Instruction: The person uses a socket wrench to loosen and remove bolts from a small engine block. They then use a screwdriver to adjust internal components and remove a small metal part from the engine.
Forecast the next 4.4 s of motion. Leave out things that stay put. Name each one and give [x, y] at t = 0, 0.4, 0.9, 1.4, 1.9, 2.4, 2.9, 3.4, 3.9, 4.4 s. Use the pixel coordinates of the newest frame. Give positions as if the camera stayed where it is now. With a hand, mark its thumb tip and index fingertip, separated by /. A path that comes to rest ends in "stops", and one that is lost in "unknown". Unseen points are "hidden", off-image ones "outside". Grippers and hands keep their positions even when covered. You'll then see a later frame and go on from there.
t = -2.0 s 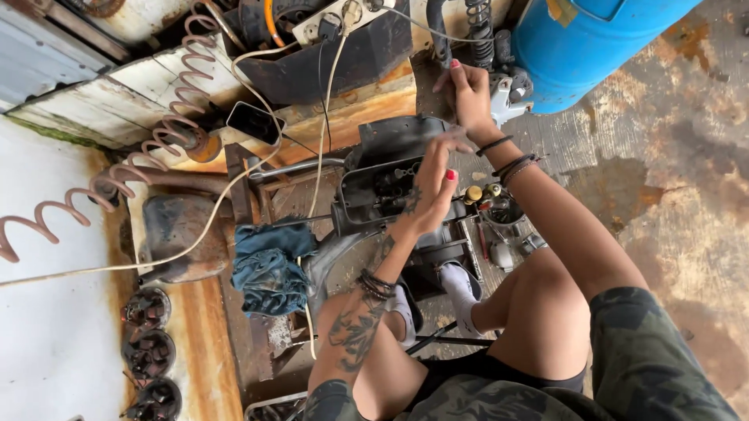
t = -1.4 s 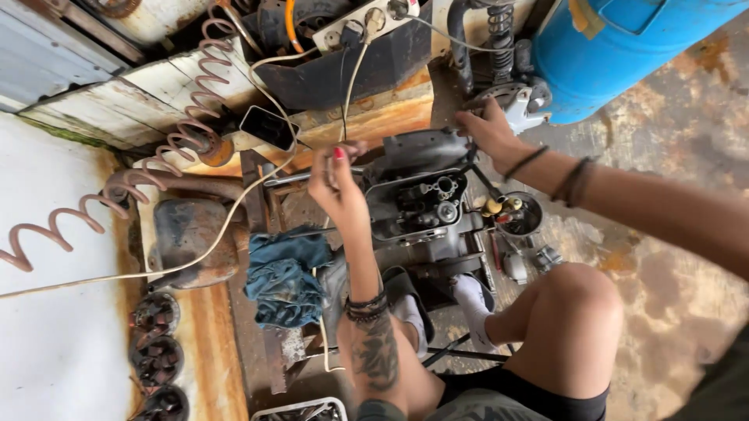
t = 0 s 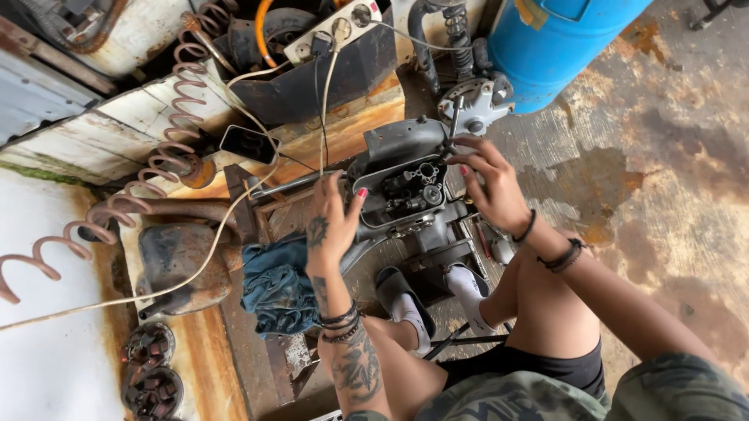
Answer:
left hand: [361, 191]/[343, 172] [374, 187]/[349, 164] [385, 196]/[356, 172] stops
right hand: [464, 166]/[448, 162] [485, 160]/[489, 154] [466, 108]/[476, 95] [418, 128]/[421, 122] [498, 161]/[491, 148] [461, 109]/[460, 97] [440, 179]/[448, 172] [473, 109]/[484, 132] [450, 173]/[455, 168] [463, 162]/[474, 158]

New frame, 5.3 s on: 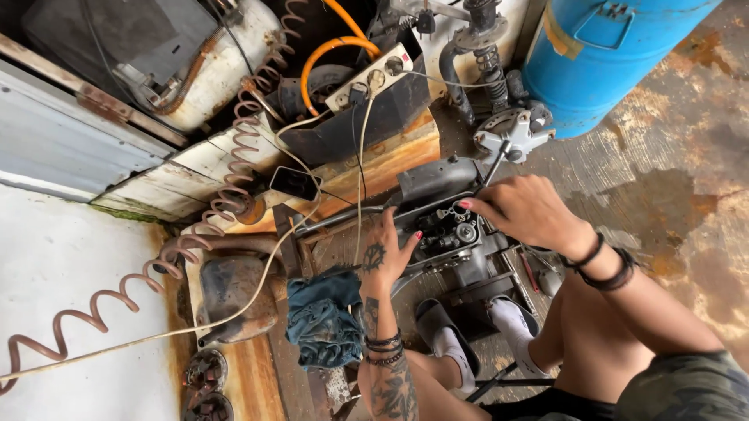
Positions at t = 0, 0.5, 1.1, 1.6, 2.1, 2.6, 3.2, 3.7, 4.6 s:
right hand: [463, 200]/[485, 210] [458, 158]/[488, 172] [500, 176]/[487, 188] [514, 188]/[517, 167] [478, 167]/[523, 179] [482, 194]/[476, 170] [517, 200]/[472, 206] [502, 164]/[492, 155] [471, 162]/[467, 186]

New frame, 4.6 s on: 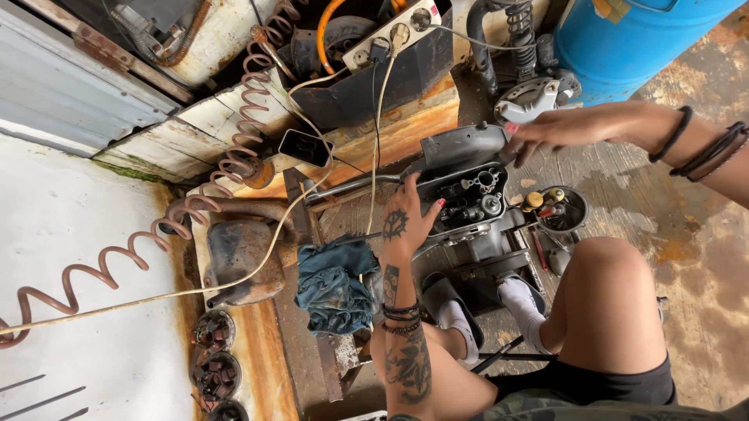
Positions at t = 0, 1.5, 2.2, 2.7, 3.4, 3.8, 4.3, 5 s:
Y-shaped socket wrench: [513, 158] [512, 157] [515, 157] [515, 156] [523, 144] [514, 154] [517, 145] [519, 151]
right hand: [511, 127]/[499, 155] [531, 163]/[506, 144] [526, 174]/[509, 123] [550, 142]/[507, 142] [541, 139]/[526, 152] [520, 172]/[542, 183] [533, 164]/[522, 138] [518, 144]/[528, 139]

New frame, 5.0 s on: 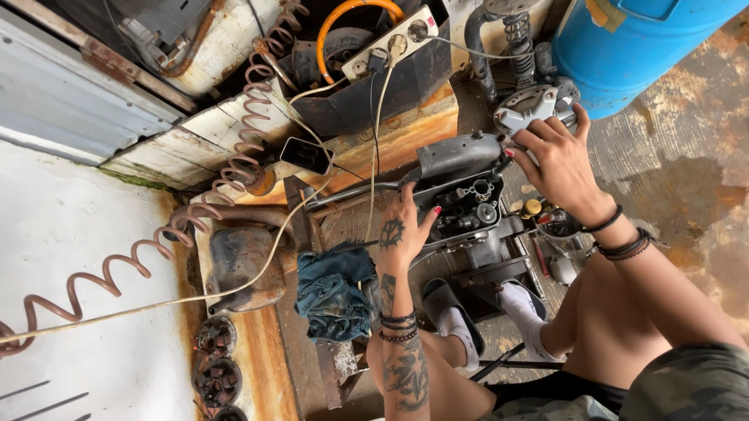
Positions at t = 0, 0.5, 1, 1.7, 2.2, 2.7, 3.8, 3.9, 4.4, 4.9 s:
Y-shaped socket wrench: [508, 158] [550, 139] [537, 162] [583, 164] [593, 189] [514, 251] [543, 253] [605, 228] [683, 261] [644, 259]
small metal socket bit: hidden hidden [484, 191] [518, 200] [513, 178] [452, 237] hidden hidden [644, 243] [606, 255]
left hand: [438, 206]/[413, 185] [437, 208]/[412, 185] [487, 196]/[485, 185] [515, 200]/[509, 213] [454, 181]/[489, 175] [377, 210]/[424, 154] [402, 194]/[429, 183] [405, 197]/[422, 187] [461, 191]/[453, 193] [423, 212]/[420, 211]
right hand: [506, 151]/[516, 146] [550, 123]/[548, 136] [533, 148]/[520, 164] [571, 150]/[566, 162] [571, 185]/[566, 185] [496, 250]/[488, 246] [510, 247]/[506, 236] [572, 217]/[572, 216] [677, 254]/[673, 260] [633, 253]/[634, 260]

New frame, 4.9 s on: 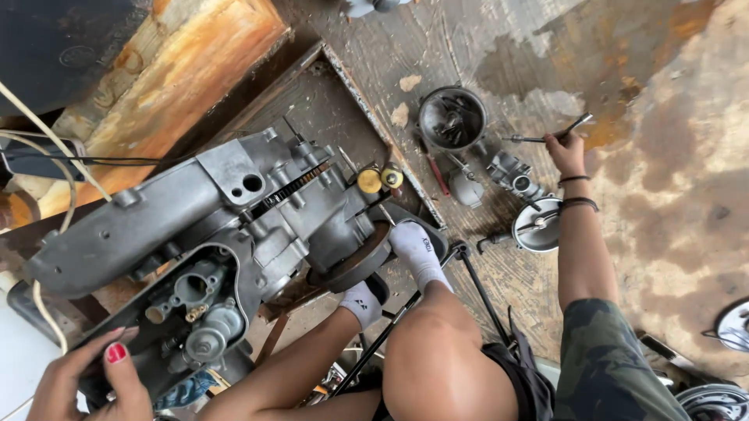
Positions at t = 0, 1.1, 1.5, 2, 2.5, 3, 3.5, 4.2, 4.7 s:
Y-shaped socket wrench: [558, 138] [535, 115] [503, 116] [553, 236] outside outside [543, 194] [502, 201] [448, 243]
small metal socket bit: [515, 139] [500, 142] [468, 170] [394, 232] [195, 402] outside outside outside outside
left hand: [109, 337]/[116, 322] [142, 323]/[148, 322] [139, 331]/[146, 319] outside/[182, 406] [158, 387]/[208, 377] outside outside outside outside
right hand: [546, 132]/[546, 140] [518, 113]/[528, 109] [490, 127]/[500, 116] [543, 213]/[554, 192] outside outside [536, 168]/[536, 178] [510, 193]/[513, 202] [479, 173]/[472, 167]

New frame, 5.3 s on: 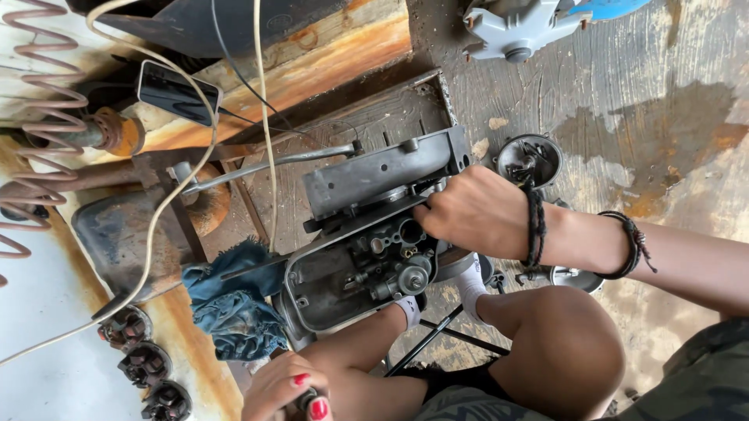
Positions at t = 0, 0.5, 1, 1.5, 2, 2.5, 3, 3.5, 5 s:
small metal socket bit: [307, 402] outside [336, 397] [360, 401] [304, 396] [296, 404] [299, 401] [297, 402] [312, 377]
left hand: [311, 393]/[329, 379] [309, 408]/[323, 387] [362, 388]/[369, 376] [391, 401]/[386, 402] [333, 396]/[321, 393] [319, 409]/[314, 396] [325, 398]/[314, 399] [320, 405]/[310, 400] [338, 367]/[327, 374]
right hand: [441, 208]/[445, 216] [441, 197]/[444, 209] [423, 359]/[427, 342] [418, 344]/[405, 319] [444, 256]/[427, 216] [460, 247]/[441, 213] [442, 249]/[452, 221] [444, 254]/[440, 218] [436, 217]/[446, 210]

